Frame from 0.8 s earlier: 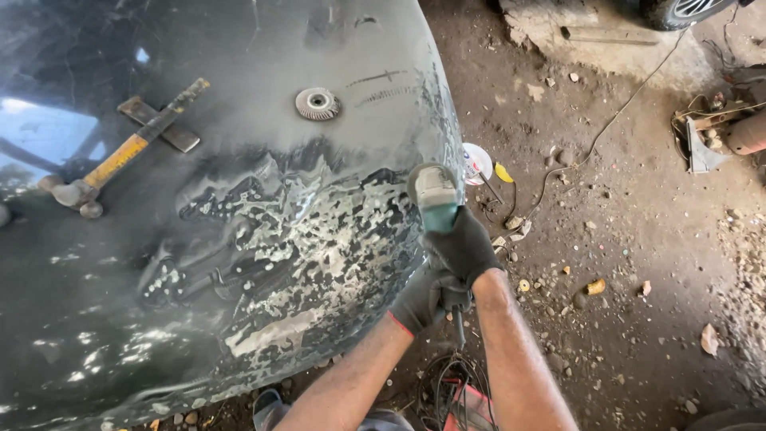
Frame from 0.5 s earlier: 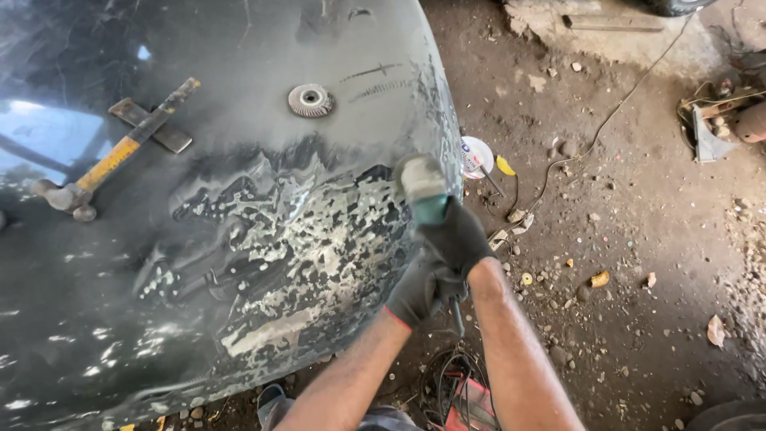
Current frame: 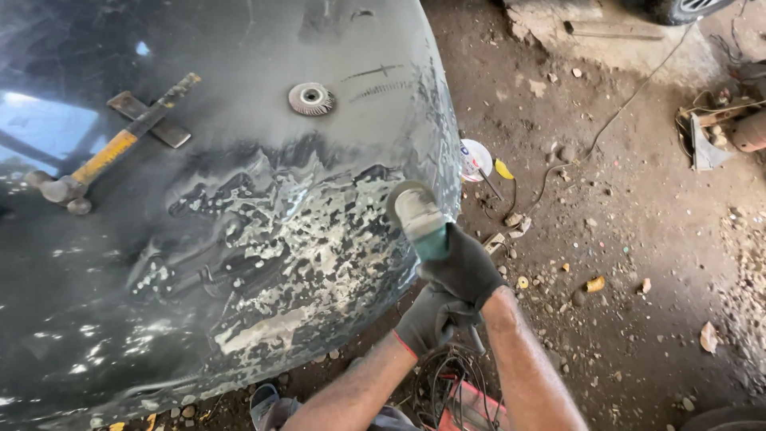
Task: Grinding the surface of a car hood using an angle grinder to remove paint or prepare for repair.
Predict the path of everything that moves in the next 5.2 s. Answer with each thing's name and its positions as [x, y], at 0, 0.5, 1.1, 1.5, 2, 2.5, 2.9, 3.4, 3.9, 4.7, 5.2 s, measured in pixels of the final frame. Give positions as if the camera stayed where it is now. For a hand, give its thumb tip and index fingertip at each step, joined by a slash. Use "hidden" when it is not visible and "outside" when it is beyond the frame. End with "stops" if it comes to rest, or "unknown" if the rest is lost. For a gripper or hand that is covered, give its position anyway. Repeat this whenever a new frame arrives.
teal and silver angle grinder: [427, 235] [452, 215] [424, 225] [430, 239] [415, 230] [385, 233] [348, 223] [313, 227] [307, 228] [274, 258] [314, 258]
left hand: [472, 307]/[475, 293] [470, 285]/[475, 271] [458, 314]/[472, 302] [464, 323]/[469, 304] [452, 306]/[453, 283] [433, 311]/[436, 294] [393, 312]/[397, 287] [355, 302]/[363, 281] [334, 309]/[334, 293] [326, 345]/[331, 321] [330, 344]/[340, 320]
right hand: [424, 262]/[433, 230] [433, 243]/[445, 221] [413, 264]/[428, 233] [415, 267]/[429, 241] [408, 259]/[422, 232] [378, 259]/[393, 235] [337, 255]/[356, 226] [305, 258]/[325, 224] [289, 265]/[306, 237] [260, 287]/[275, 253] [288, 290]/[309, 263]

